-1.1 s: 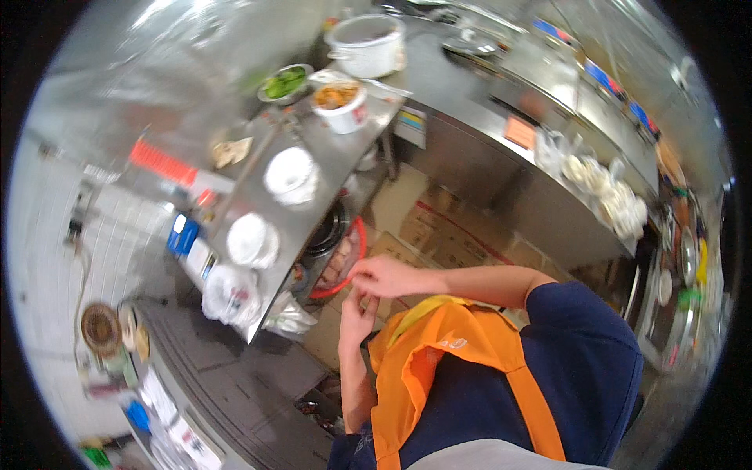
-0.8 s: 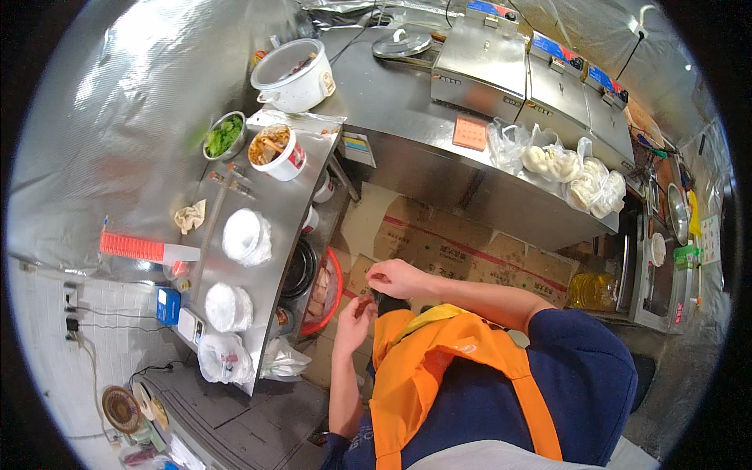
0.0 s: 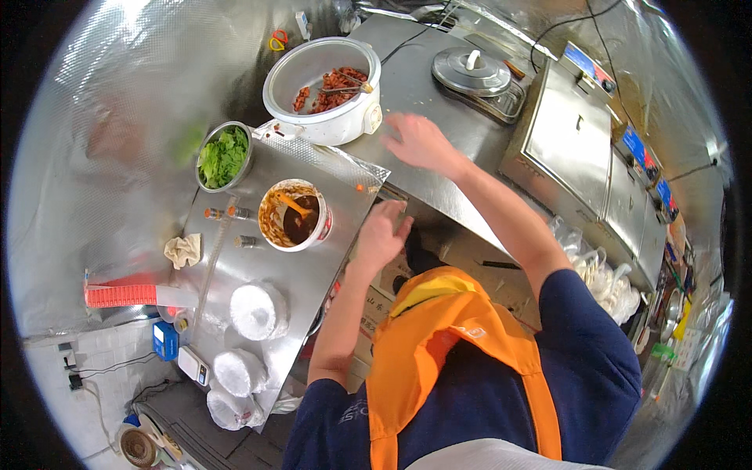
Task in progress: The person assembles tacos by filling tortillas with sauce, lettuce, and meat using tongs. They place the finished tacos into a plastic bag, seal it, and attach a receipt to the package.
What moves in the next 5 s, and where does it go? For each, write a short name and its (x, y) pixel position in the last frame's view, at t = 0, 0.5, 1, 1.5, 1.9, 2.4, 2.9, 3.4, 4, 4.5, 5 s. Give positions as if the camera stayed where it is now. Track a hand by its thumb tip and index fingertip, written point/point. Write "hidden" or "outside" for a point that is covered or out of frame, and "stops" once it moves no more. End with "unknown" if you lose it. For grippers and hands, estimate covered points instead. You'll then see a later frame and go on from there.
metal tongs: (347, 86) (337, 61) (349, 62) (365, 63) (521, 82) (519, 109) (480, 91) (469, 85) (469, 85) hidden hidden
round metal pot lid with white handle: (471, 70) (471, 70) (471, 70) (471, 70) (471, 70) (456, 44) (328, 76) (326, 78) (315, 76) stops
left hand: (405, 220)/(401, 205) (355, 146)/(344, 130) (356, 142)/(346, 129) (366, 134)/(355, 115) (453, 64)/(445, 52) (460, 40)/(455, 29) (338, 59)/(329, 49) (342, 59)/(327, 48) (323, 207)/(328, 201) (286, 240)/(290, 233) (320, 304)/(318, 296)
right hand: (383, 139)/(392, 131) (364, 70)/(365, 67) (366, 78)/(373, 74) (390, 88)/(396, 82) (508, 139)/(524, 130) (496, 146)/(514, 145) (468, 123)/(484, 105) (439, 134)/(454, 108) (381, 124)/(388, 99) unknown

